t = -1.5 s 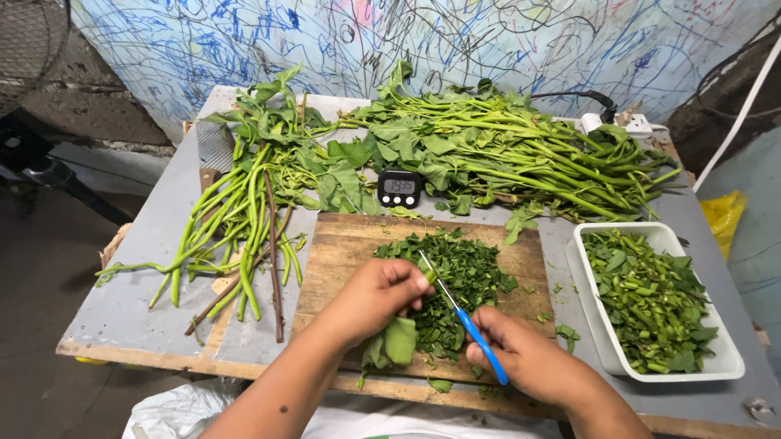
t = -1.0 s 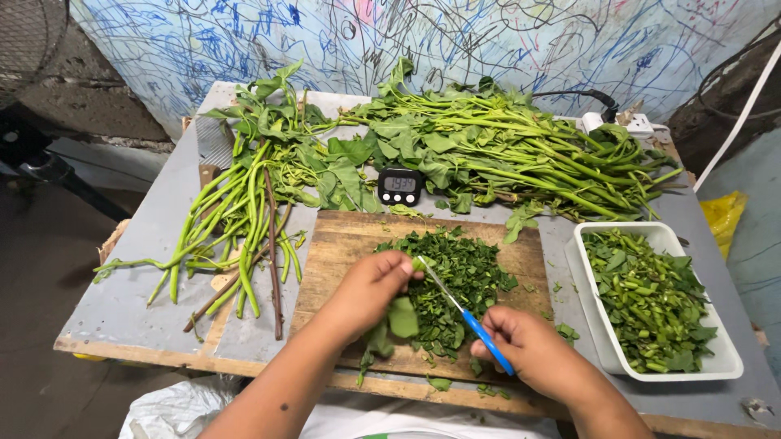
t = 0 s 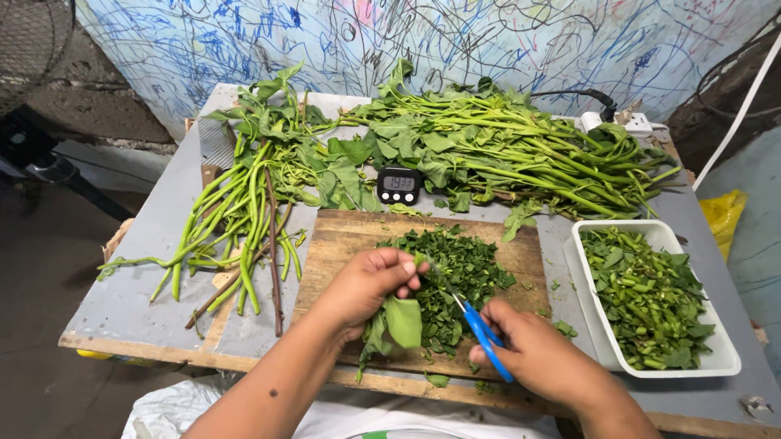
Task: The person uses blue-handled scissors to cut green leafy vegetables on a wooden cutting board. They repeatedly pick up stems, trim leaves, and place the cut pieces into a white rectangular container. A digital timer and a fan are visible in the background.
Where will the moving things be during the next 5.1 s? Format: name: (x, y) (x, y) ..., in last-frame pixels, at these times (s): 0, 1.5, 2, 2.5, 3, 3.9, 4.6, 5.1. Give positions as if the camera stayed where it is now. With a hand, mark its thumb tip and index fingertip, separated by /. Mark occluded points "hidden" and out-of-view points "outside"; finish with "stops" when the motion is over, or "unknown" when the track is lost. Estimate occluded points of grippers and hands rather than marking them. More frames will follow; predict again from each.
blue-handled scissors: (471, 316) (457, 253) (458, 256) (456, 310) (453, 310) (450, 301) (450, 302) (456, 294)
small bunch of green leaves: (399, 316) (399, 338) (391, 298) (396, 327) (388, 314) (400, 304) (406, 298) (400, 284)
left hand: (414, 268)/(421, 273) (426, 286)/(422, 276) (400, 271)/(391, 268) (416, 283)/(409, 278) (400, 266)/(397, 263) (411, 267)/(399, 260) (410, 264)/(400, 256) (401, 258)/(394, 251)
right hand: (471, 354)/(488, 334) (430, 282)/(442, 259) (452, 290)/(451, 279) (457, 350)/(476, 333) (450, 353)/(476, 332) (446, 337)/(467, 331) (447, 339)/(468, 331) (455, 330)/(473, 331)

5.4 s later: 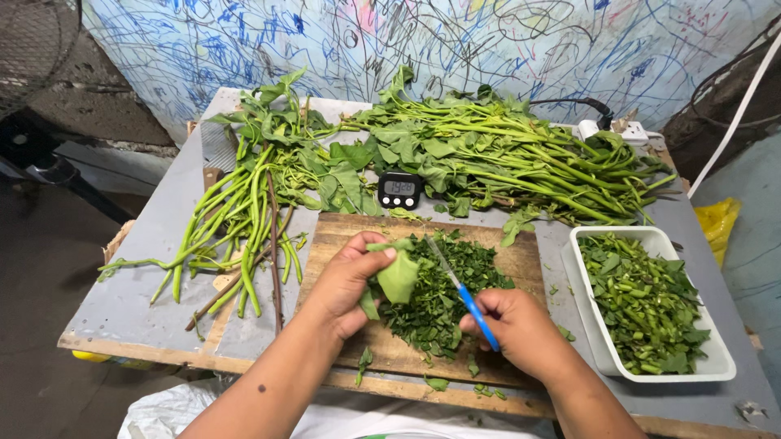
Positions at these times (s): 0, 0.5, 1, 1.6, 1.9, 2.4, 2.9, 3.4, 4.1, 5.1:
blue-handled scissors: (463, 290) (449, 300) (449, 304) (447, 298) (452, 295) (450, 303) (455, 303) (458, 297) (458, 302) (456, 305)
small bunch of green leaves: (394, 274) (407, 289) (392, 282) (405, 272) (395, 267) (403, 281) (397, 272) (405, 276) (414, 274) (421, 260)
left hand: (392, 250)/(384, 245) (407, 263)/(400, 258) (398, 259)/(392, 249) (413, 265)/(405, 252) (394, 254)/(387, 248) (404, 267)/(403, 263) (400, 254)/(393, 251) (409, 264)/(402, 256) (410, 270)/(402, 262) (409, 288)/(411, 278)
right hand: (459, 326)/(473, 334) (441, 337)/(464, 329) (443, 349)/(473, 328) (437, 333)/(468, 331) (449, 330)/(463, 335) (447, 340)/(469, 336) (445, 346)/(473, 324) (453, 326)/(468, 329) (454, 341)/(478, 333) (455, 338)/(474, 340)

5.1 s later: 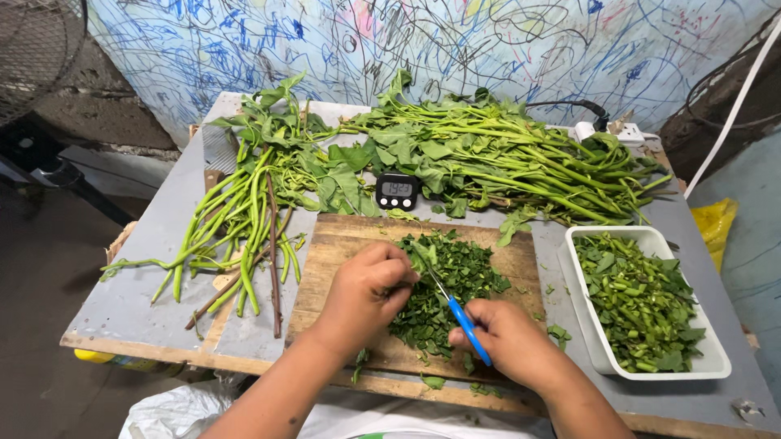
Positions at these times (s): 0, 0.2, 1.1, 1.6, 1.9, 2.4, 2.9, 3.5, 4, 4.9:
blue-handled scissors: (453, 305) (471, 296) (456, 308) (468, 298) (457, 305) (452, 304) (454, 311) (471, 304) (454, 304) (466, 293)
small bunch of green leaves: (417, 260) (396, 250) (405, 268) (410, 268) (415, 267) (409, 261) (413, 265) (400, 247) (415, 269) (420, 251)
left hand: (406, 288)/(407, 278) (392, 258)/(388, 252) (400, 268)/(394, 258) (405, 268)/(397, 261) (412, 270)/(402, 261) (406, 269)/(402, 258) (408, 268)/(406, 268) (387, 251)/(383, 241) (422, 280)/(419, 272) (408, 260)/(405, 255)
right hand: (452, 338)/(471, 340) (465, 329)/(478, 335) (450, 345)/(472, 341) (460, 333)/(476, 335) (446, 351)/(474, 328) (449, 336)/(466, 342) (442, 350)/(467, 328) (464, 338)/(480, 339) (446, 339)/(467, 336) (460, 327)/(476, 332)

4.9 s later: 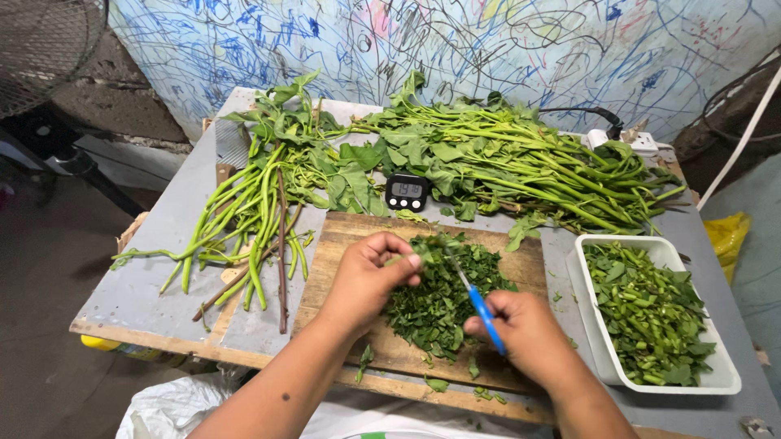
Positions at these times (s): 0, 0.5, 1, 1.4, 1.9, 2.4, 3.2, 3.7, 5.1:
blue-handled scissors: (473, 295) (456, 305) (468, 304) (459, 295) (461, 302) (479, 293) (470, 309) (529, 290) hidden
left hand: (417, 260)/(414, 255) (418, 267)/(415, 265) (401, 250)/(395, 235) (424, 263)/(425, 256) (415, 255)/(410, 252) (413, 262)/(415, 257) (394, 250)/(391, 253) (378, 268)/(378, 251) (355, 261)/(352, 245)
right hand: (466, 329)/(483, 335) (450, 345)/(474, 330) (462, 344)/(482, 327) (450, 332)/(472, 329) (454, 343)/(477, 330) (470, 323)/(485, 326) (467, 343)/(490, 335) (524, 321)/(552, 293) (319, 171)/(328, 162)

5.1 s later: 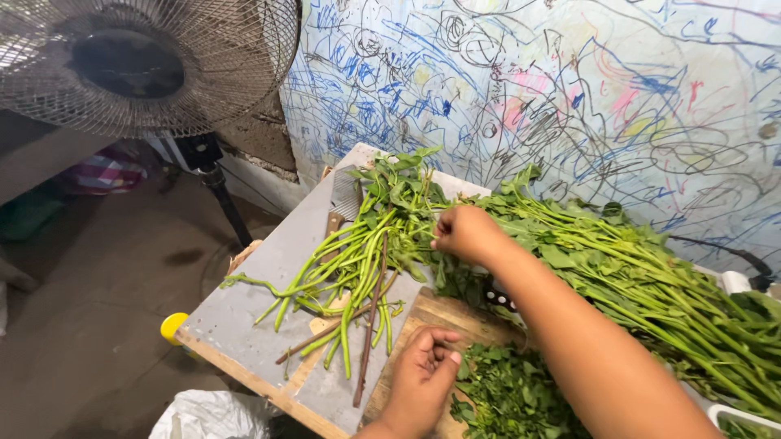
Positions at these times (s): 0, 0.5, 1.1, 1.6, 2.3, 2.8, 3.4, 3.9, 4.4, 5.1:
bunch of leafy green stems: (444, 268) (461, 354) (429, 387) (439, 363) (419, 373) (422, 402) (406, 406) (411, 399) (450, 391) (450, 402)
left hand: (458, 358)/(458, 339) (448, 320)/(450, 325) (407, 338)/(419, 337) (411, 323)/(421, 318) (396, 336)/(406, 342) (397, 335)/(412, 335) (393, 341)/(399, 348) (382, 332)/(404, 322) (432, 334)/(437, 340) (434, 338)/(456, 341)
right hand: (435, 247)/(445, 240) (456, 342)/(462, 337) (448, 332)/(465, 319) (451, 335)/(459, 334) (454, 302)/(468, 302) (446, 296)/(448, 296) (416, 290)/(403, 277) (425, 279)/(430, 271) (454, 281)/(454, 280) (451, 200)/(452, 199)

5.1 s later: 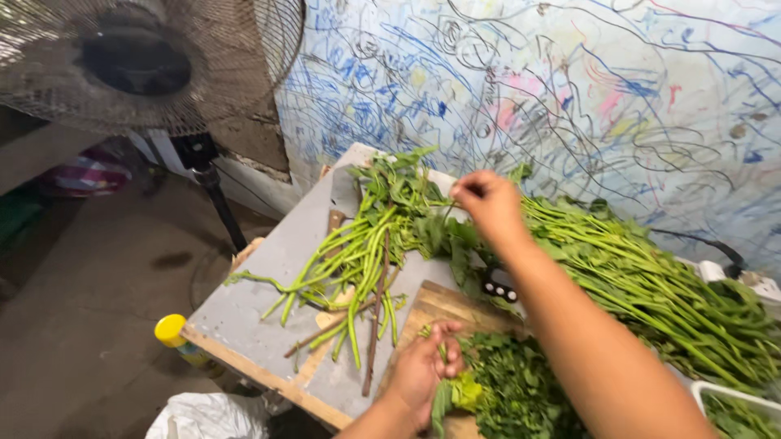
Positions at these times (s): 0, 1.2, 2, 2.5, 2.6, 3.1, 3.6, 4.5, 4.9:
bunch of leafy green stems: (454, 388) (462, 407) (467, 394) (456, 404) (446, 398) (448, 380) (473, 431) outside (529, 410)
left hand: (437, 327)/(458, 330) (425, 321)/(437, 349) (427, 321)/(453, 328) (439, 336)/(469, 352) (420, 322)/(445, 333) (426, 305)/(452, 305) (465, 326)/(505, 383) (553, 430)/(561, 402) (538, 409)/(542, 390)
right hand: (453, 193)/(453, 191) (425, 258)/(422, 256) (459, 324)/(470, 323) (425, 242)/(419, 239) (423, 239)/(420, 234) (514, 246)/(510, 233) (501, 375)/(489, 344) (549, 428)/(542, 407) (555, 402)/(551, 400)

